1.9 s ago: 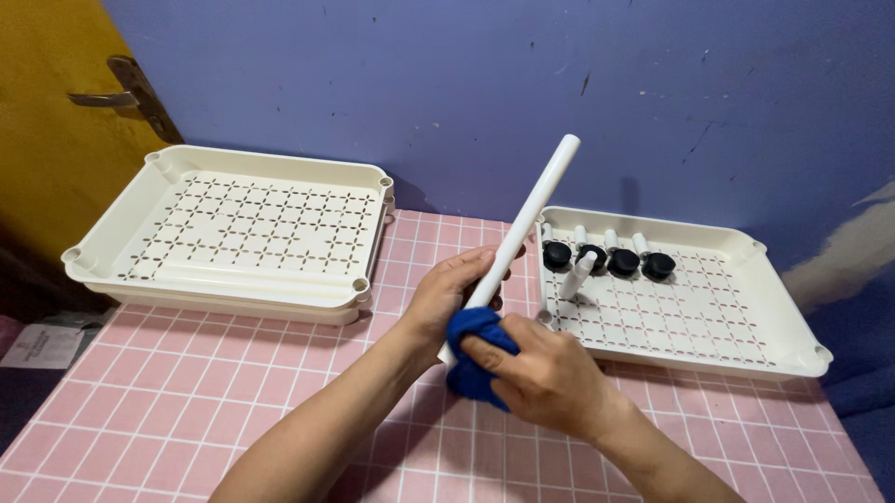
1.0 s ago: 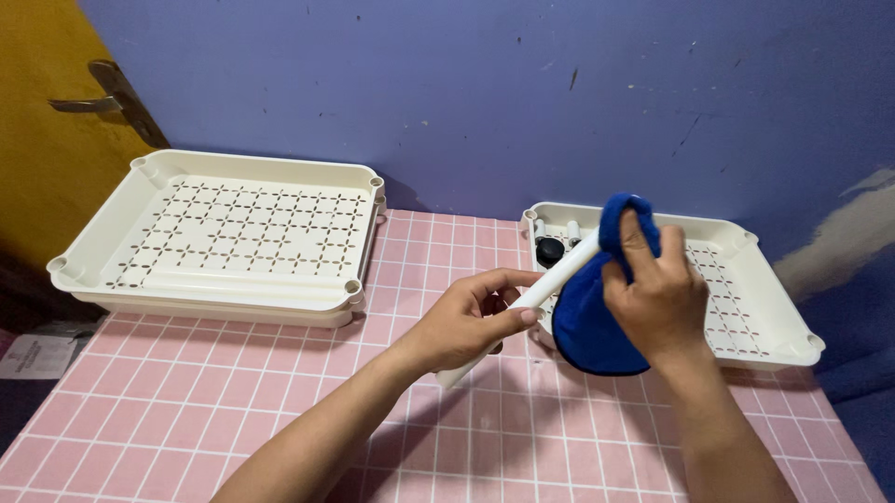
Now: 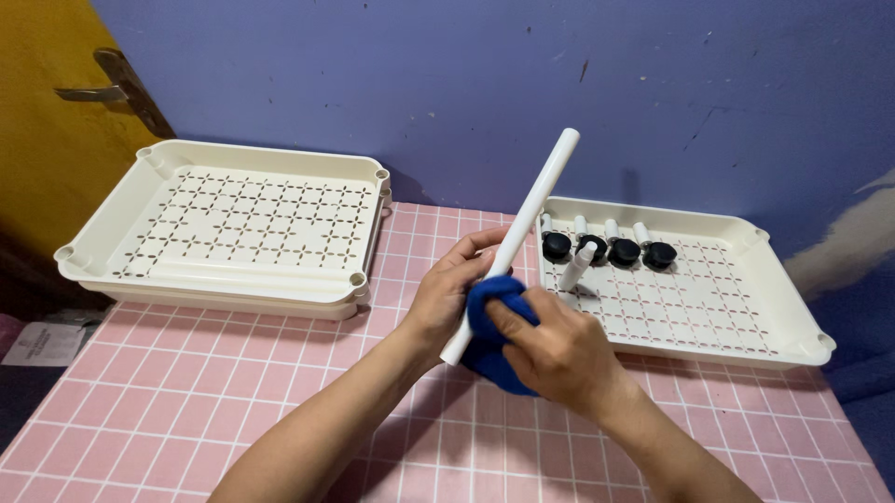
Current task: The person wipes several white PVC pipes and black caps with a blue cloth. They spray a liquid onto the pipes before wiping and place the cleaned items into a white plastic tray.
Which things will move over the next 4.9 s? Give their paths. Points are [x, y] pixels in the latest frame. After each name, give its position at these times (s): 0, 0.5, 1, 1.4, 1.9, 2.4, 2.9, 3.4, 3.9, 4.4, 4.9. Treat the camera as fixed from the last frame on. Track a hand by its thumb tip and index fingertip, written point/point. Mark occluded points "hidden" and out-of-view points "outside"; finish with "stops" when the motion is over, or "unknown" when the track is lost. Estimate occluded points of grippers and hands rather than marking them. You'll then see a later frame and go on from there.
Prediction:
white plastic pipe: [510, 246] [531, 265] [541, 282] [509, 252] [508, 252] [543, 283] [545, 284] [599, 256] [626, 280] [617, 317] [525, 282]
blue cloth: [495, 335] [549, 313] [599, 303] [466, 359] [477, 347] [592, 302] [591, 303] [672, 297] [577, 277] [586, 366] [639, 383]
left hand: [488, 255]/[510, 237] [513, 270]/[535, 258] [522, 292]/[546, 278] [487, 258]/[511, 244] [491, 256]/[514, 238] [537, 313]/[537, 261] [528, 314]/[521, 275] [496, 283]/[497, 277] [530, 310]/[525, 285] [514, 311]/[508, 287] [418, 240]/[424, 237]
right hand: [507, 331]/[481, 295] [553, 290]/[540, 245] [604, 268]/[613, 206] [478, 365]/[455, 343] [486, 345]/[466, 326] [598, 270]/[595, 217] [601, 262]/[592, 224] [687, 243]/[692, 216] [544, 291]/[549, 277] [554, 326]/[571, 300] [607, 340]/[618, 304]

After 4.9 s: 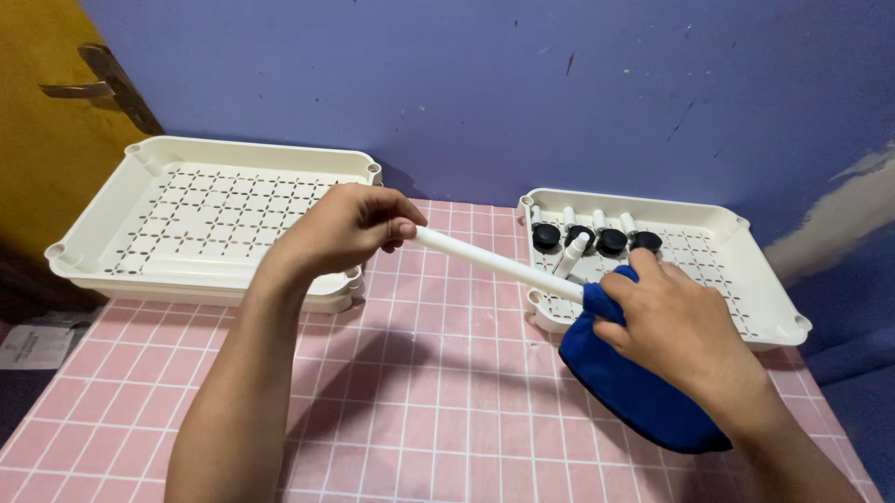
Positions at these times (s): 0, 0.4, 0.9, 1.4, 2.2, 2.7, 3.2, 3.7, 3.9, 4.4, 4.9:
white plastic pipe: [520, 272] [463, 274] [404, 236] [257, 229] [258, 253] [255, 244] stops
blue cloth: [632, 370] [631, 419] [625, 399] [625, 399] [625, 399] [625, 399] [625, 399] [625, 399] [625, 399] [625, 399] [641, 422]
black caster wheel with white stem: [545, 233] [545, 233] [545, 233] [545, 233] [545, 233] [545, 233] [545, 233] [561, 228] [557, 232] [554, 180] [504, 243]
left hand: [415, 231]/[420, 228] [354, 228]/[363, 227] [272, 210]/[282, 203] [152, 211]/[155, 208] [164, 226]/[167, 225] [341, 161]/[322, 204] [527, 229]/[498, 219] [546, 230]/[554, 218] [540, 233]/[544, 225] [565, 198]/[556, 170] [527, 272]/[519, 239]
right hand: [601, 327]/[611, 292] [608, 397]/[597, 351] [497, 276]/[491, 250] [340, 241]/[343, 228] [336, 243]/[347, 245] [468, 173]/[458, 170] [644, 233]/[632, 219] [623, 281]/[612, 271] [619, 288]/[609, 280] [618, 286]/[609, 277] [599, 372]/[615, 354]

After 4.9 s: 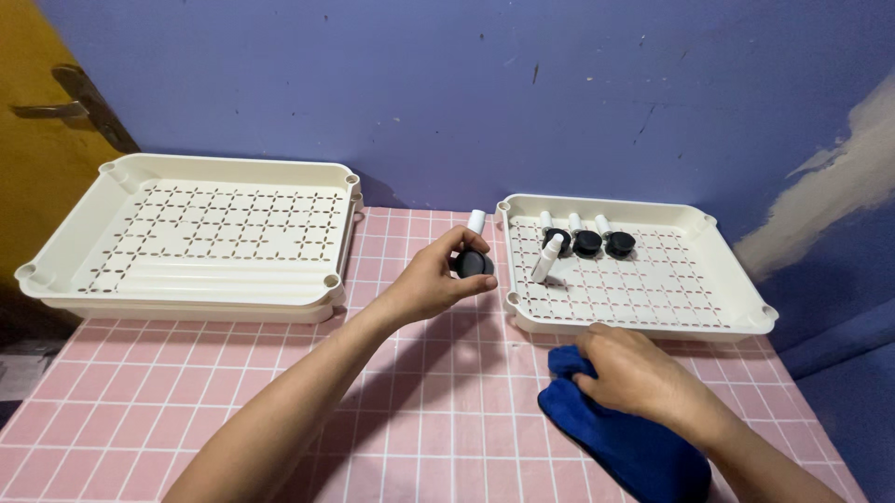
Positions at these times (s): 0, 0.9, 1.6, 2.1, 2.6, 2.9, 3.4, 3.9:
blue cloth: [615, 426] [526, 372] [525, 375] [524, 375] [522, 379] [526, 377] [528, 370] [529, 367]
black caster wheel with white stem: [471, 256] [463, 278] [455, 287] [452, 284] [457, 284] [452, 279] [448, 271] [461, 282]
left hand: [494, 283]/[486, 251] [465, 306]/[480, 274] [465, 315]/[473, 289] [457, 307]/[468, 288] [462, 318]/[473, 293] [455, 298]/[465, 282] [443, 278]/[463, 274] [460, 306]/[471, 287]
right hand: [570, 379]/[585, 360] [488, 306]/[482, 268] [488, 314]/[474, 292] [490, 308]/[478, 292] [488, 315]/[473, 291] [488, 311]/[481, 288] [494, 304]/[479, 281] [504, 299]/[488, 273]

